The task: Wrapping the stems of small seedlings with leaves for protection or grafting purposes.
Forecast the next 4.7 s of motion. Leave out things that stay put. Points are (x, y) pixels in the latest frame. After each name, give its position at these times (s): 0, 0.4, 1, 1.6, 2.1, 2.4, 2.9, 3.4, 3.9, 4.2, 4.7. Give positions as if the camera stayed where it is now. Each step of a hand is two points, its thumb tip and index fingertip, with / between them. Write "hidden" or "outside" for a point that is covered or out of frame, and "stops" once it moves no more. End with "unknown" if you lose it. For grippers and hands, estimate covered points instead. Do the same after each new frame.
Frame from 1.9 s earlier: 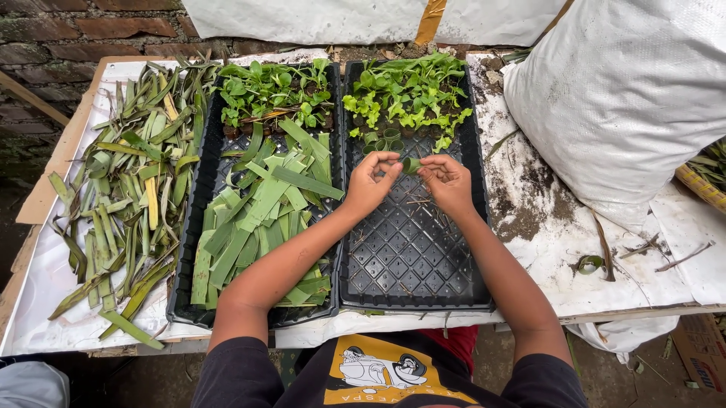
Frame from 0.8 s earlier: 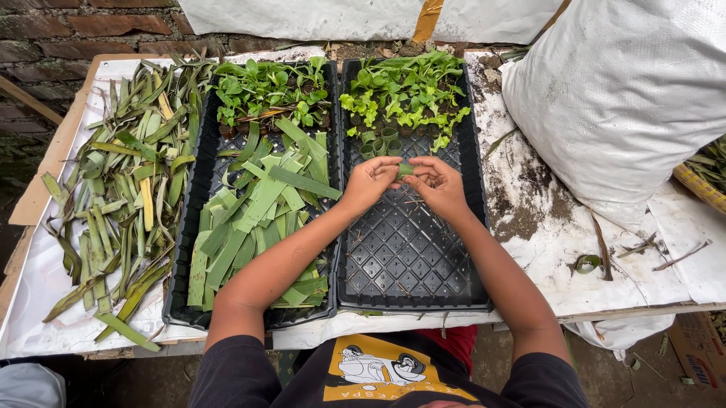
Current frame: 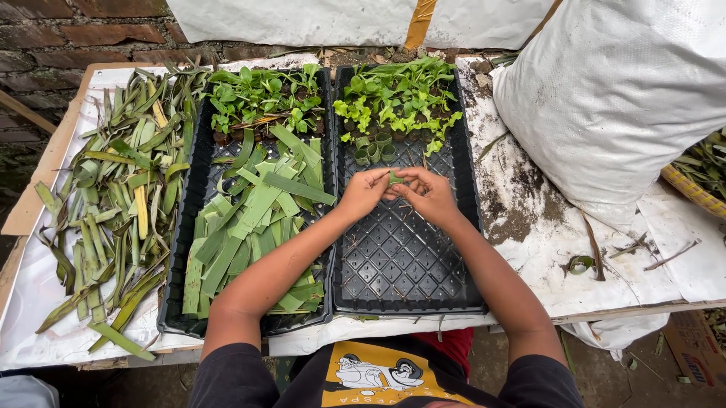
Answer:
left hand: (388, 177)/(398, 168) (395, 184)/(400, 170) (396, 177)/(403, 168) (395, 173)/(401, 169) (395, 173)/(393, 164) (397, 179)/(395, 169) (390, 170)/(390, 167) (389, 181)/(388, 180) (392, 178)/(392, 183) (386, 185)/(388, 185) (385, 172)/(388, 170)
right hand: (396, 186)/(397, 175) (400, 181)/(401, 171) (411, 174)/(407, 166) (408, 177)/(410, 170) (409, 172)/(415, 167) (408, 173)/(415, 166) (419, 182)/(410, 193) (419, 171)/(410, 162) (381, 37)/(376, 29) (367, 50)/(361, 45) (380, 90)/(378, 92)

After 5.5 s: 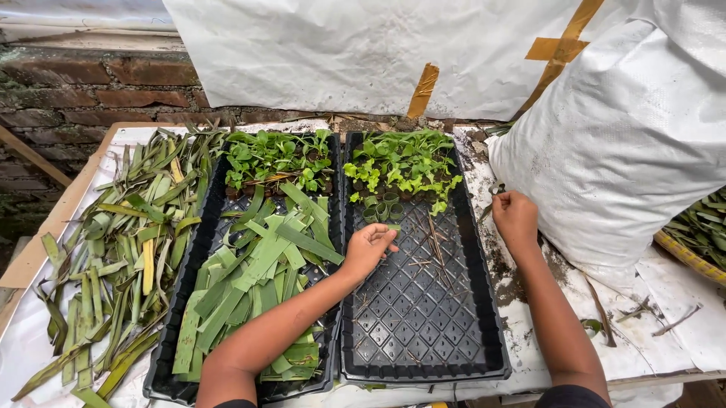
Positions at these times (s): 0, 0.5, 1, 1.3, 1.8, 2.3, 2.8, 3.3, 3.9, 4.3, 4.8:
right hand: (497, 197)/(497, 200) (488, 233)/(484, 228) (441, 219)/(441, 217) (400, 227)/(399, 227) (401, 241)/(402, 237) (407, 239)/(401, 223) (402, 230)/(401, 225) (406, 235)/(409, 236) (408, 232)/(413, 233) (406, 233)/(404, 232) (407, 234)/(403, 237)

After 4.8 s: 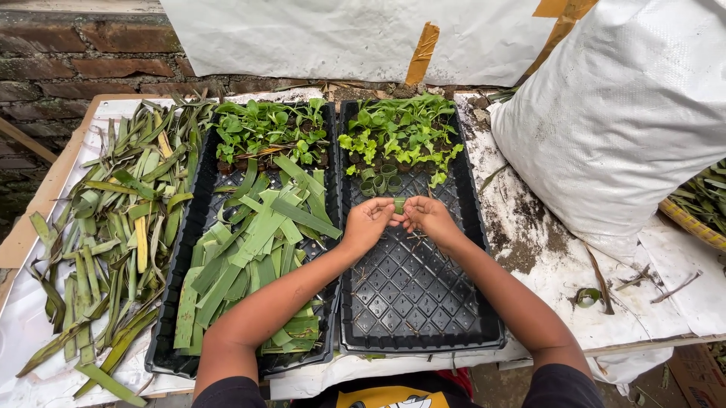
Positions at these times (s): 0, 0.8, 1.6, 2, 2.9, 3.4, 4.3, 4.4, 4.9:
left hand: (393, 206)/(396, 199) (397, 210)/(400, 202) (397, 209)/(400, 202) (395, 209)/(397, 201) (396, 210)/(396, 203) (393, 208)/(394, 201) (405, 215)/(394, 190) (400, 210)/(391, 191) (408, 224)/(399, 191)
right hand: (407, 207)/(402, 209) (407, 211)/(404, 211) (407, 210)/(405, 209) (405, 212)/(403, 209) (406, 207)/(403, 202) (408, 207)/(401, 201) (408, 204)/(407, 206) (407, 206)/(403, 202) (406, 208)/(400, 195)

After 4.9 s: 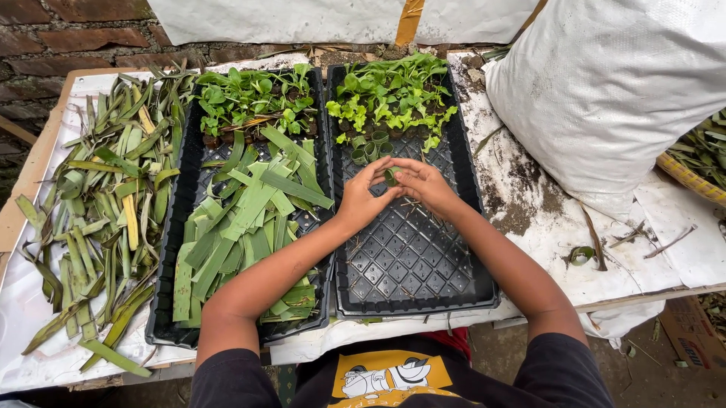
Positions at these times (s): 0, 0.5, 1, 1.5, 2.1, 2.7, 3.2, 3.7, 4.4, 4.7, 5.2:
small rolled green leaf ring: (391, 176) (395, 182) (397, 187) (407, 149) stops
long dark green leaf strip: (297, 189) (297, 189) (297, 189) (297, 189) (297, 189) (297, 189) (297, 189) (308, 194) (315, 158) (306, 155) (364, 144)
left hand: (399, 189)/(389, 155) (388, 178)/(387, 164) (388, 181)/(384, 170) (391, 192)/(389, 180) (398, 213)/(397, 198) (399, 195)/(397, 193) (393, 193)/(389, 188) (303, 214)/(311, 182) (322, 155)/(330, 152) (311, 148)/(317, 134) (368, 137)/(375, 128)
right hand: (397, 173)/(391, 160) (397, 175)/(388, 170) (396, 178)/(391, 174) (428, 147)/(429, 133) (432, 174)/(432, 169) (424, 176)/(419, 176) (411, 186)/(414, 181) (409, 175)/(403, 170) (399, 185)/(394, 174) (394, 183)/(391, 178) (405, 171)/(394, 174)

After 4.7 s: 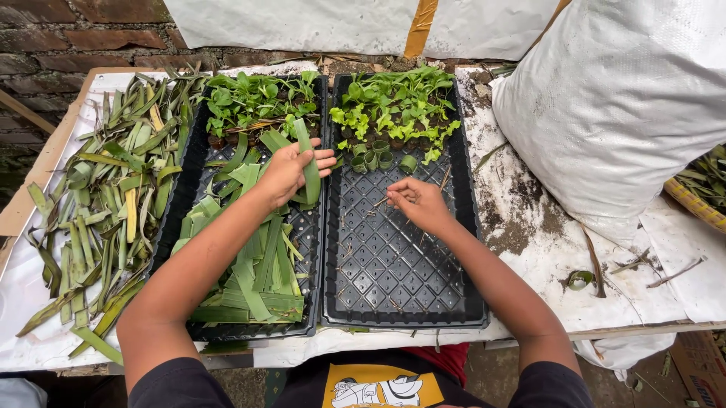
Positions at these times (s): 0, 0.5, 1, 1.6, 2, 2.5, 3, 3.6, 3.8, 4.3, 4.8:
long dark green leaf strip: (307, 162) (364, 154) (386, 160) (404, 175) (411, 180) (409, 180) (406, 184) (402, 182) (401, 182) (407, 180) (407, 182)
thin brown stick: (381, 202) (384, 199) (381, 200) (425, 226) stops
left hand: (311, 155)/(319, 141) (368, 147)/(376, 139) (390, 156)/(392, 144) (398, 183)/(412, 170) (402, 181)/(415, 162) (400, 178)/(409, 167) (394, 182)/(406, 172) (395, 175)/(403, 168) (391, 176)/(403, 167) (396, 178)/(403, 171) (402, 187)/(405, 161)
right hand: (392, 195)/(390, 189) (404, 184)/(393, 185) (401, 190)/(395, 184) (404, 183)/(407, 191) (412, 181)/(413, 186) (422, 164)/(414, 174) (416, 172)/(413, 186) (405, 182)/(409, 190) (405, 181)/(412, 184) (415, 171)/(413, 183) (412, 174)/(415, 174)

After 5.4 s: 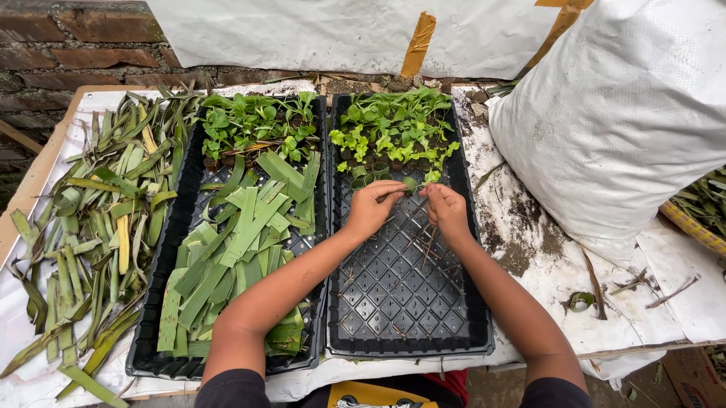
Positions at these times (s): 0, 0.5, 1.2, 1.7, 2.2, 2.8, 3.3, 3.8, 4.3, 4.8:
long dark green leaf strip: (413, 193) (416, 201) (409, 207) (411, 201) (404, 201) (404, 202) (402, 209) (392, 180) (407, 188) (419, 198)
left hand: (402, 192)/(406, 183) (410, 207)/(414, 193) (407, 201)/(411, 196) (402, 195)/(406, 192) (402, 192)/(405, 188) (399, 198)/(405, 190) (406, 194)/(408, 195) (396, 189)/(396, 184) (404, 195)/(405, 188) (402, 202)/(416, 191)
right hand: (434, 186)/(422, 194) (423, 187)/(420, 186) (418, 193)/(417, 189) (415, 197)/(406, 197) (414, 196)/(410, 192) (412, 205)/(414, 193) (419, 192)/(415, 191) (396, 225)/(395, 209) (410, 198)/(408, 210) (411, 199)/(412, 205)

